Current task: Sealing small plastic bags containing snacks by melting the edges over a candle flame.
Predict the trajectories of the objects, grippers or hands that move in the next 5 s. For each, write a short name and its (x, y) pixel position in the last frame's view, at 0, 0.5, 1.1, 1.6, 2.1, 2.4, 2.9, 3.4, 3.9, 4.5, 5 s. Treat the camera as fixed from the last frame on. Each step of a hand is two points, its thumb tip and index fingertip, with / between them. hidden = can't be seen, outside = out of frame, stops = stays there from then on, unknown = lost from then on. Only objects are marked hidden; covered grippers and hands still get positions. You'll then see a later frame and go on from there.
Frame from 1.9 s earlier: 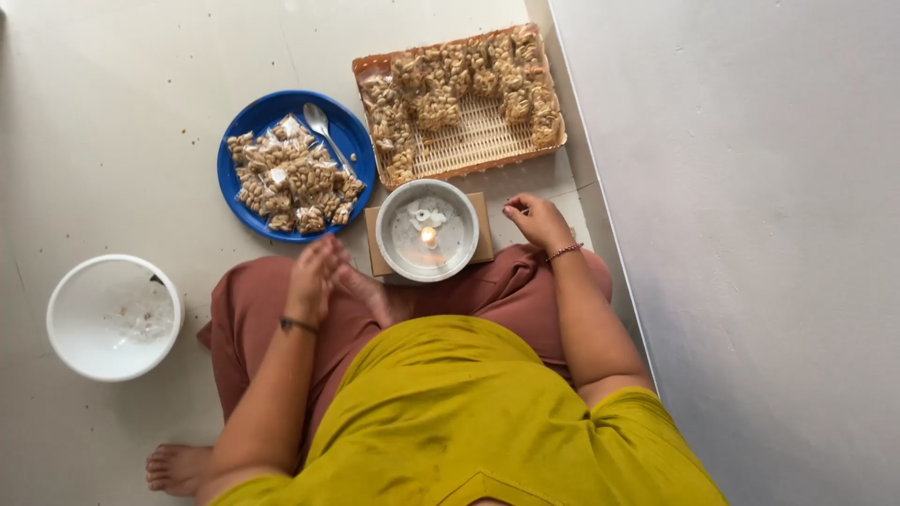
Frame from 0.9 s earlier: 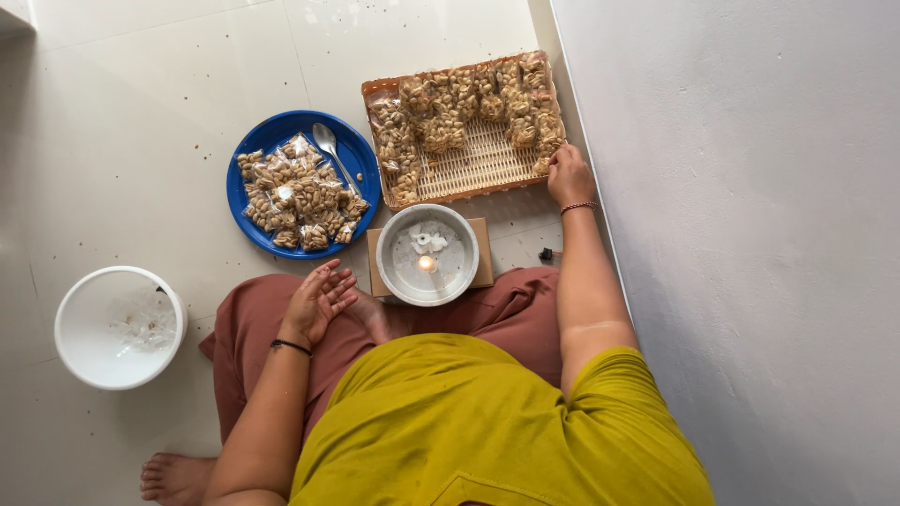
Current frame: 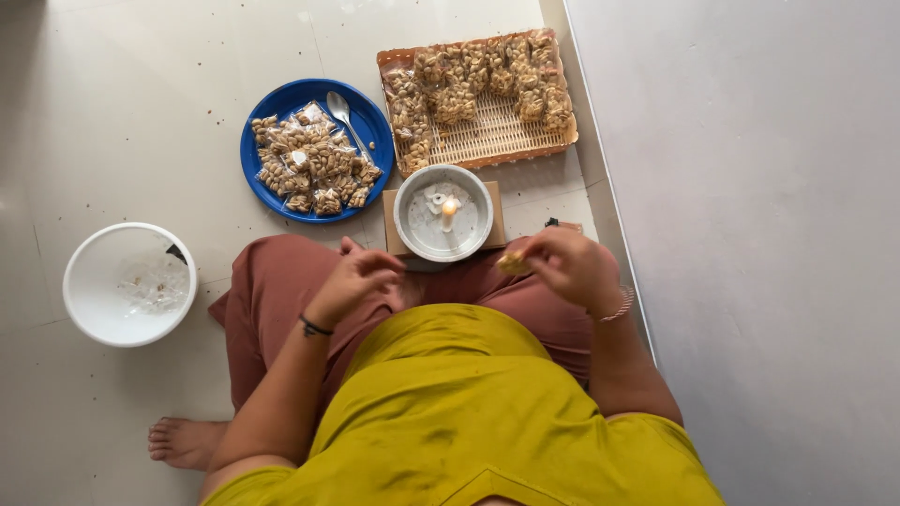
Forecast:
small clear bag of peanuts: (513, 263) (436, 295) (440, 292) (438, 302) (436, 303) (440, 299) (440, 303) (440, 306) (437, 308) (442, 292) (443, 284)
left hand: (398, 279)/(402, 267) (442, 300)/(445, 282) (438, 275)/(444, 268) (440, 292)/(442, 278) (440, 286)/(440, 278) (435, 281)/(438, 273) (436, 282)/(440, 275) (430, 283)/(433, 282) (430, 286)/(430, 287) (441, 283)/(436, 271) (444, 276)/(446, 261)
right hand: (528, 258)/(523, 255) (444, 301)/(447, 286) (453, 283)/(459, 280) (444, 288)/(453, 285) (448, 287)/(449, 280) (457, 281)/(458, 277) (459, 284)/(455, 276) (460, 286)/(453, 288) (456, 292)/(451, 299) (448, 280)/(443, 274) (450, 268)/(448, 268)

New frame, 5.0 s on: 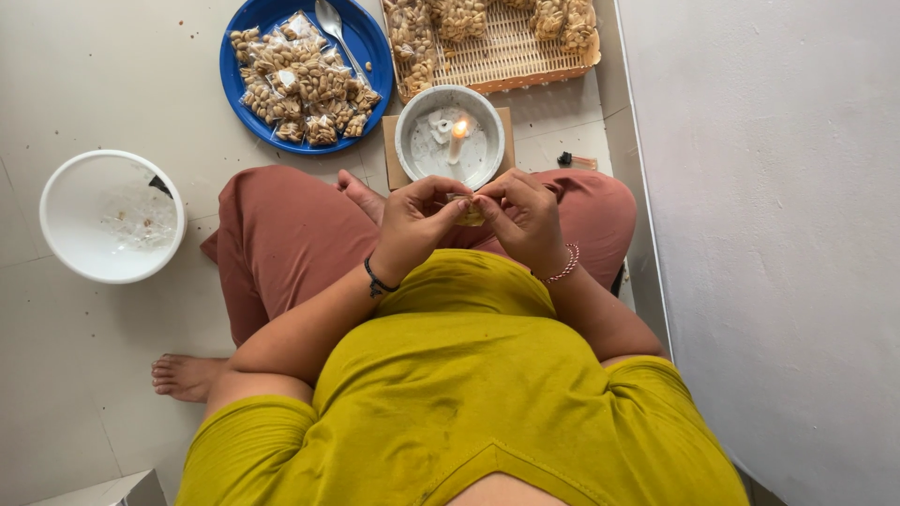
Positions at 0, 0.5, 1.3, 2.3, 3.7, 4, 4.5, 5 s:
small clear bag of peanuts: (470, 212) (469, 215) (466, 205) (461, 181) (459, 172) stops
left hand: (468, 205)/(470, 189) (465, 201)/(471, 193) (464, 190)/(466, 184) (448, 155)/(446, 156) (447, 148)/(441, 150) stops
right hand: (477, 195)/(474, 195) (477, 196)/(473, 199) (481, 188)/(477, 195) (484, 163)/(480, 167) (483, 155)/(479, 159) stops

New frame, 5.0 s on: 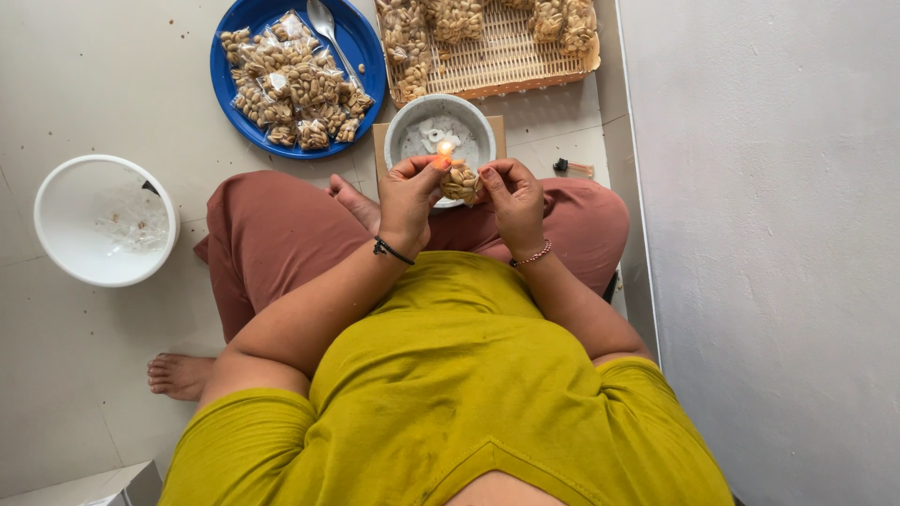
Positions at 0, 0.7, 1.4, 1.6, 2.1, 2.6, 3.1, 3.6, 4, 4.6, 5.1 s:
left hand: (447, 158)/(442, 159) (448, 159)/(442, 159) (446, 160)/(441, 160) (452, 159)/(446, 159) (452, 161)/(445, 161) (450, 160)/(444, 160) (447, 160)/(441, 160) (441, 158)/(438, 159) (435, 156)/(433, 158) (428, 155)/(425, 157) (423, 155)/(420, 159)
right hand: (486, 168)/(482, 170) (487, 169)/(484, 170) (486, 167)/(482, 170) (490, 169)/(485, 172) (490, 169)/(486, 172) (489, 168)/(485, 171) (488, 167)/(484, 170) (485, 165)/(479, 169) (478, 162)/(474, 165) (473, 159)/(470, 165) (470, 157)/(467, 165)

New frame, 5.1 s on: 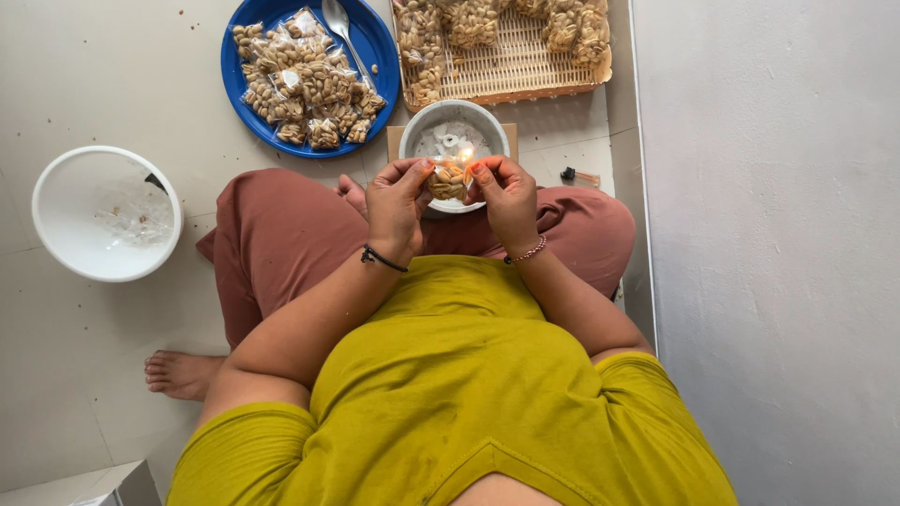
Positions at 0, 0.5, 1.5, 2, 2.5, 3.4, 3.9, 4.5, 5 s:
small clear bag of peanuts: (449, 180) (445, 182) (459, 191) (464, 190) (452, 185) (452, 188) (449, 187) (444, 211) (447, 217)
left hand: (428, 159)/(425, 163) (423, 161)/(420, 164) (442, 166)/(438, 170) (449, 163)/(445, 165) (435, 164)/(432, 165) (431, 165)/(428, 168) (428, 164)/(427, 167) (432, 194)/(425, 193) (448, 206)/(448, 202)
right hand: (476, 163)/(472, 171) (470, 163)/(469, 172) (486, 171)/(483, 180) (492, 171)/(489, 178) (480, 166)/(477, 174) (476, 169)/(473, 176) (474, 168)/(471, 174) (454, 199)/(454, 196) (448, 206)/(450, 205)

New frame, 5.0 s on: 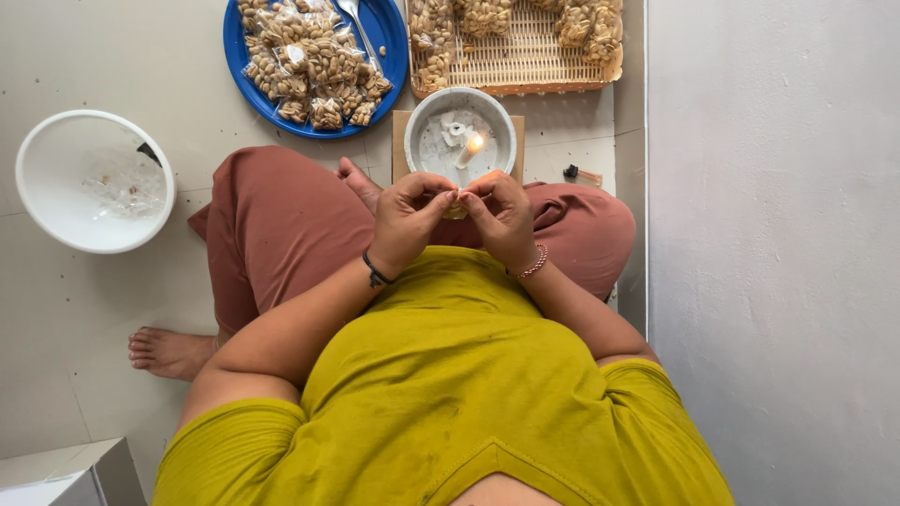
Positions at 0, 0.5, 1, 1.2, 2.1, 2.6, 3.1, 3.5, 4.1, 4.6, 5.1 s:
small clear bag of peanuts: (454, 207) (448, 207) (385, 157) (357, 141) (228, 49) stops
small clear bag of peanuts: (603, 39) (603, 39) (603, 39) (603, 39) (603, 39) (603, 39) (581, 64) (583, 79) (472, 224) (460, 222) (457, 224)
left hand: (461, 195)/(460, 190) (447, 185)/(448, 182) (368, 138)/(359, 127) (345, 129)/(334, 115) (289, 150)/(258, 112) (292, 180)/(269, 157) (295, 180)/(272, 159) (289, 181)/(273, 162) (480, 233)/(488, 210) (465, 205)/(471, 200) (467, 201)/(469, 197)
right hand: (461, 194)/(463, 194) (457, 190)/(454, 192) (485, 204)/(481, 206) (514, 194)/(507, 198) (571, 96)/(573, 89) (600, 51)/(601, 50) (596, 61)/(601, 59) (592, 85)/(595, 86) (493, 227)/(487, 221) (475, 203)/(479, 201) (470, 204)/(476, 197)

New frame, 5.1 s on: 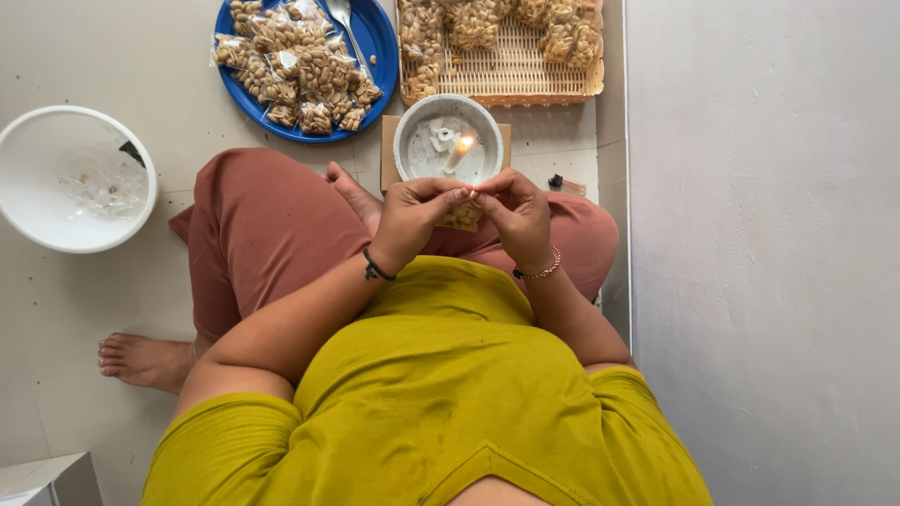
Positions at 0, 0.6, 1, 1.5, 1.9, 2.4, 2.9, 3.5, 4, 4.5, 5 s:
small clear bag of peanuts: (461, 215) (465, 220) (464, 225) (462, 219) (463, 213) (458, 200) (461, 191) (462, 186) (463, 183) (461, 181) (457, 177)
left hand: (472, 191)/(474, 188) (460, 196)/(469, 189) (456, 196)/(459, 196) (469, 197)/(461, 195) (471, 188)/(459, 167) (455, 168)/(455, 171) (456, 159)/(452, 158) (460, 154)/(455, 154) (459, 150)/(455, 150) (457, 148)/(452, 149) (451, 147)/(446, 147)
right hand: (475, 196)/(480, 189) (483, 200)/(480, 192) (489, 202)/(482, 202) (486, 206)/(477, 197) (476, 191)/(474, 197) (480, 183)/(478, 188) (491, 166)/(487, 170) (496, 162)/(495, 169) (496, 159)/(495, 168) (493, 157)/(492, 164) (489, 154)/(489, 161)

